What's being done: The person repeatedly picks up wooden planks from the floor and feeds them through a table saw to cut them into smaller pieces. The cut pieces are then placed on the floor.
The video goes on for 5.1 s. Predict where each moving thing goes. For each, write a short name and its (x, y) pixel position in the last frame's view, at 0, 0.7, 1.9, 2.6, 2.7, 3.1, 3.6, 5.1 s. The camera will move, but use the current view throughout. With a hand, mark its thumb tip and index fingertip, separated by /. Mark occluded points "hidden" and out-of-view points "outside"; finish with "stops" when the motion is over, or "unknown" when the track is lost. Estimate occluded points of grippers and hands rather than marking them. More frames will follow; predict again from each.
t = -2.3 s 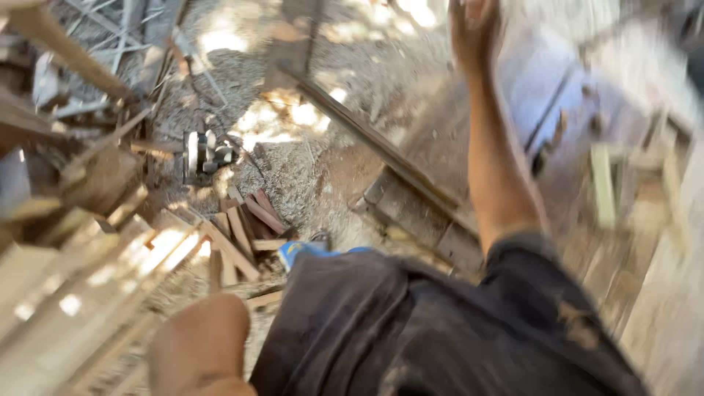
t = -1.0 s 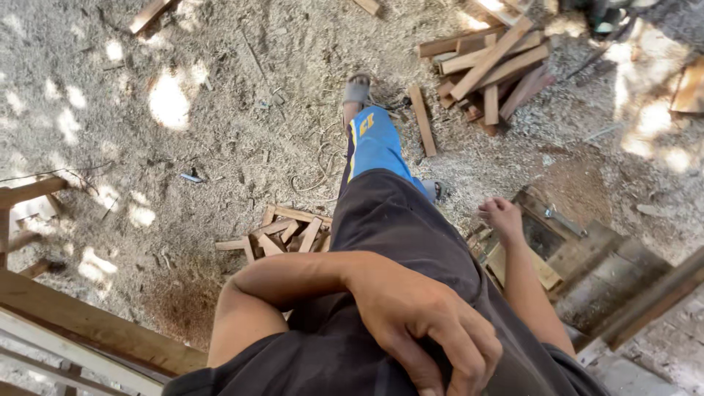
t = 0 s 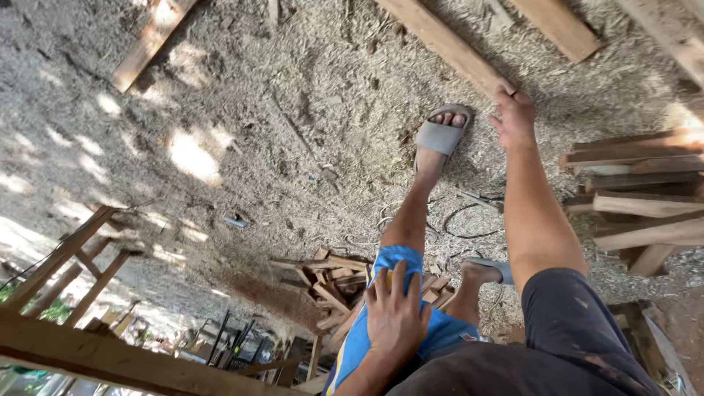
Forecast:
long light-brown wooden plank: (442, 42) (462, 386) outside outside outside outside outside outside
left hand: (429, 307)/(414, 273) (372, 227)/(401, 224) outside outside outside outside outside outside
right hand: (496, 86)/(500, 87) outside outside outside outside outside outside outside

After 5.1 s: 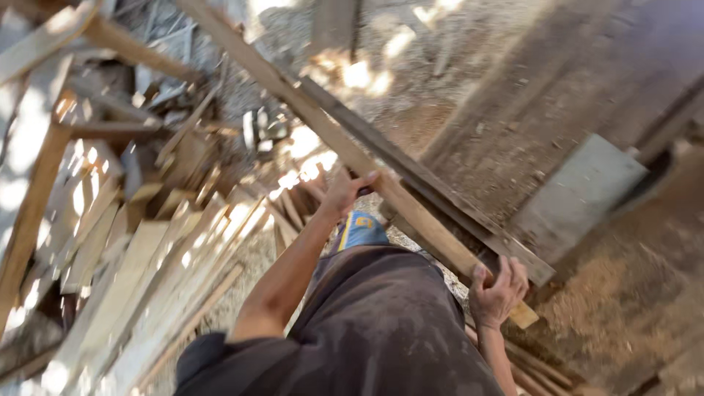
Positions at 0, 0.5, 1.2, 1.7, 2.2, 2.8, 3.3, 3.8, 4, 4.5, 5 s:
long light-brown wooden plank: (341, 143) (456, 203) (638, 297) (607, 304) (662, 338) outside outside (655, 380) (626, 355) (580, 343) (616, 371)
grey wooden sliding saw fence: (424, 181) (400, 165) (400, 165) (400, 165) (427, 185) (454, 123) (434, 144) (425, 210) stops
short cut wood piece: hidden hidden hidden hidden hidden hidden (538, 198) (523, 259) (406, 203) hidden hidden

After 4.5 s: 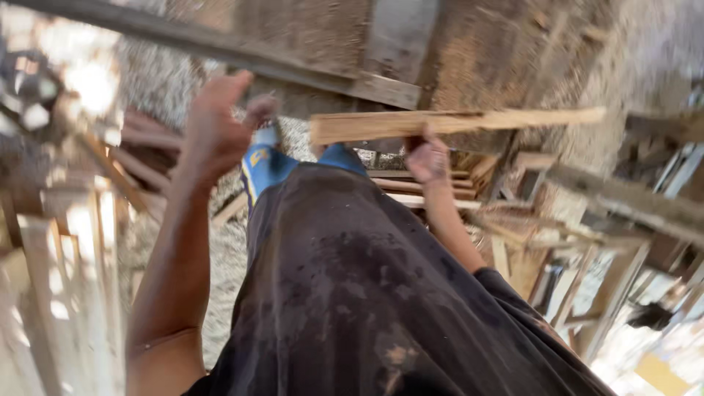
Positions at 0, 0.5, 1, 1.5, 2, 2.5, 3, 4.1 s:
long light-brown wooden plank: (456, 122) (488, 126) (453, 82) (471, 101) (495, 52) outside (548, 64) (497, 92)
grey wooden sliding saw fence: (209, 46) (209, 46) (209, 46) (237, 51) outside outside outside (347, 43)
short cut wood piece: hidden hidden hidden hidden hidden hidden (300, 9) (165, 158)
left hand: (269, 105)/(247, 81) (339, 121)/(327, 98) (357, 59)/(362, 37) (345, 94)/(349, 59) (344, 58)/(371, 4) outside (374, 5)/outside (362, 117)/(334, 116)
right hand: (428, 127)/(416, 126) (480, 124)/(457, 128) (502, 82)/(481, 78) (488, 96)/(470, 94) (508, 42)/(492, 44) outside (496, 66)/(485, 67) (449, 110)/(435, 108)

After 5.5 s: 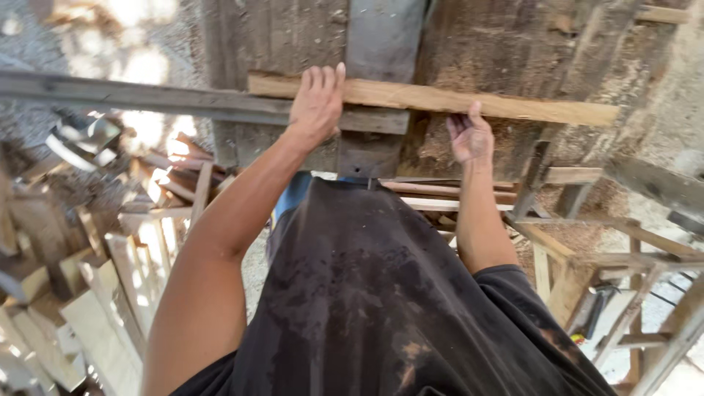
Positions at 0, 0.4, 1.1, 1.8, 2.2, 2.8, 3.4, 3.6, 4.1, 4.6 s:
long light-brown wooden plank: (435, 99) (436, 56) (464, 0) (574, 194) (540, 170) (417, 110) (406, 91) (405, 80) outside (478, 103)
grey wooden sliding saw fence: (204, 103) (214, 57) outside (174, 100) (174, 100) (174, 100) (198, 99) (203, 90) outside (213, 82)
left hand: (333, 126)/(339, 59) (339, 94)/(359, 22) (342, 45)/outside (334, 70)/(339, 63) (356, 42)/outside (329, 98)/(337, 71) (359, 113)/(383, 79) (354, 108)/(378, 71) (363, 20)/outside (372, 75)/(371, 43)
right hand: (478, 96)/(465, 94) (488, 51)/(476, 55) outside (527, 173)/(530, 162) (465, 163)/(466, 150) (489, 122)/(470, 118) (472, 108)/(478, 114) (470, 106)/(486, 70) (493, 15)/outside (488, 117)/(478, 90)

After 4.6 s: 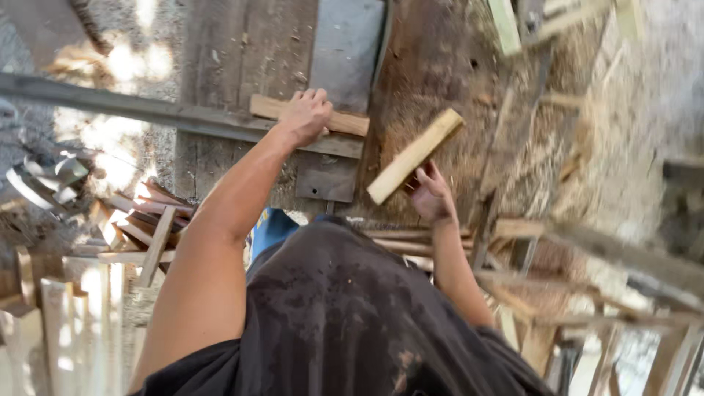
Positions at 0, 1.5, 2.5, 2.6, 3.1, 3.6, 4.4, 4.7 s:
grey wooden sliding saw fence: (181, 117) (174, 73) stops
left hand: (329, 131)/(329, 106) (299, 374)/(293, 365) outside outside outside unknown
right hand: (421, 167)/(416, 147) outside (277, 300)/(287, 286) (272, 314)/(282, 301) (208, 395)/(220, 382) outside outside outside

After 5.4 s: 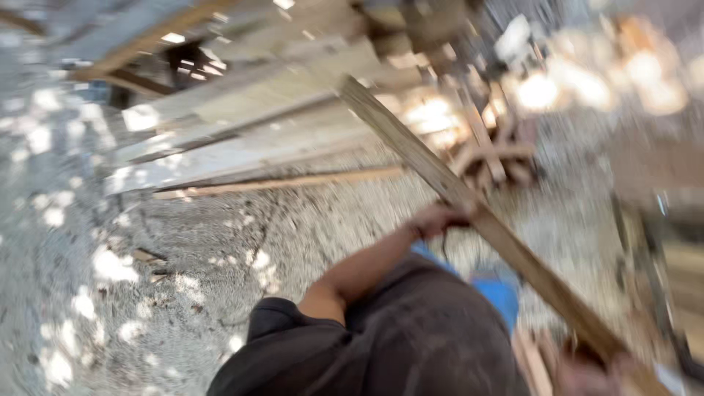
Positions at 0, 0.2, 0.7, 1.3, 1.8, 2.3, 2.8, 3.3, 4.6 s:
weathered pale wooden plank: (495, 233) (520, 203) outside outside outside outside outside outside outside
left hand: (465, 210)/(470, 203) (509, 192)/(507, 187) (624, 165)/(626, 162) outside outside outside outside outside outside
right hand: (629, 342)/(608, 316) (658, 321)/(626, 302) outside outside outside outside outside outside outside

